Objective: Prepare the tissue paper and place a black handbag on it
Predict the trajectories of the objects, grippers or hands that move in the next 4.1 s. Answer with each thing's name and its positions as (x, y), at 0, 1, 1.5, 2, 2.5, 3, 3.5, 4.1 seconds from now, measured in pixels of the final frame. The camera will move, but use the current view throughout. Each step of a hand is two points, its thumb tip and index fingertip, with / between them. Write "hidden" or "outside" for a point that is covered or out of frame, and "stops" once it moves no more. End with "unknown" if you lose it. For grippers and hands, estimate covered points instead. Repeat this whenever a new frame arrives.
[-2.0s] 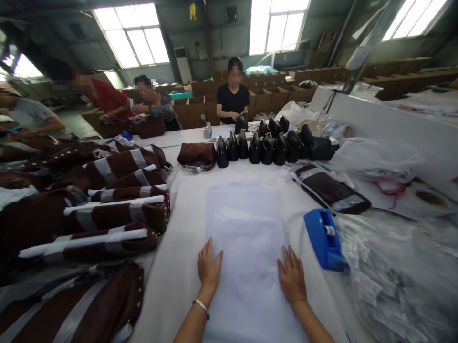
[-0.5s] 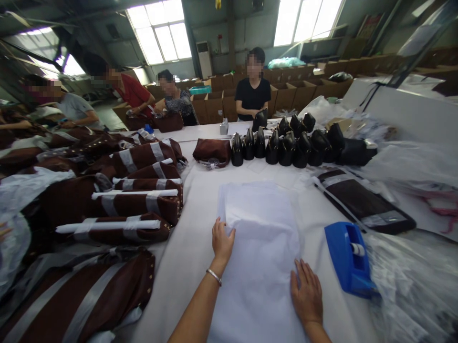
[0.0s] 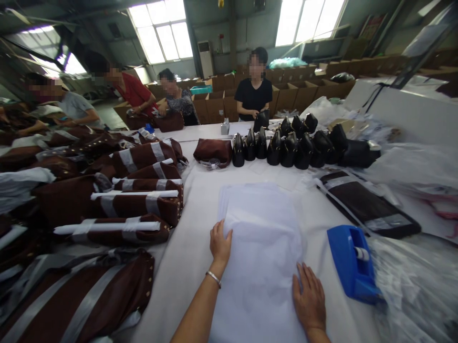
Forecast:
left hand: (229, 230)/(224, 221) (230, 217)/(232, 218) (229, 228)/(229, 226) (232, 230)/(231, 227) (224, 235)/(228, 233) (233, 222)/(229, 212) (233, 229)/(236, 226) (223, 240)/(225, 238)
right hand: (294, 280)/(299, 265) (294, 280)/(299, 265) (294, 280)/(299, 265) (294, 280)/(298, 266) (297, 286)/(300, 272) (289, 285)/(294, 269) (288, 285)/(291, 269) (281, 293)/(283, 273)

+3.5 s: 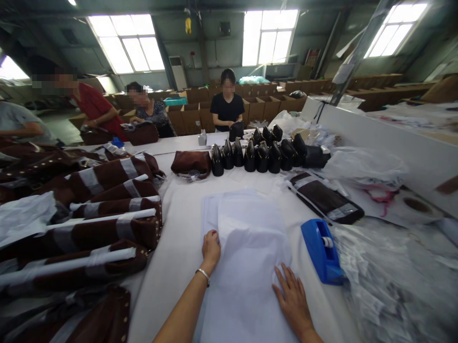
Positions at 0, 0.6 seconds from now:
left hand: (217, 241)/(221, 236) (209, 253)/(211, 251)
right hand: (274, 285)/(276, 269) (269, 295)/(269, 275)

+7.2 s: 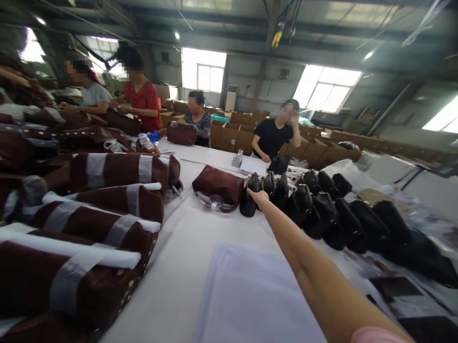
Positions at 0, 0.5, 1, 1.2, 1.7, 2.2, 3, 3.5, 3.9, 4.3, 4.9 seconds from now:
white tissue paper sheet: (261, 310) (261, 310) (261, 310) (261, 310) (261, 310) outside hidden hidden hidden hidden hidden
black handbag: (250, 196) (273, 198) outside hidden hidden hidden hidden hidden hidden hidden hidden
right hand: (247, 189)/(257, 193) (286, 203)/(280, 207) unknown

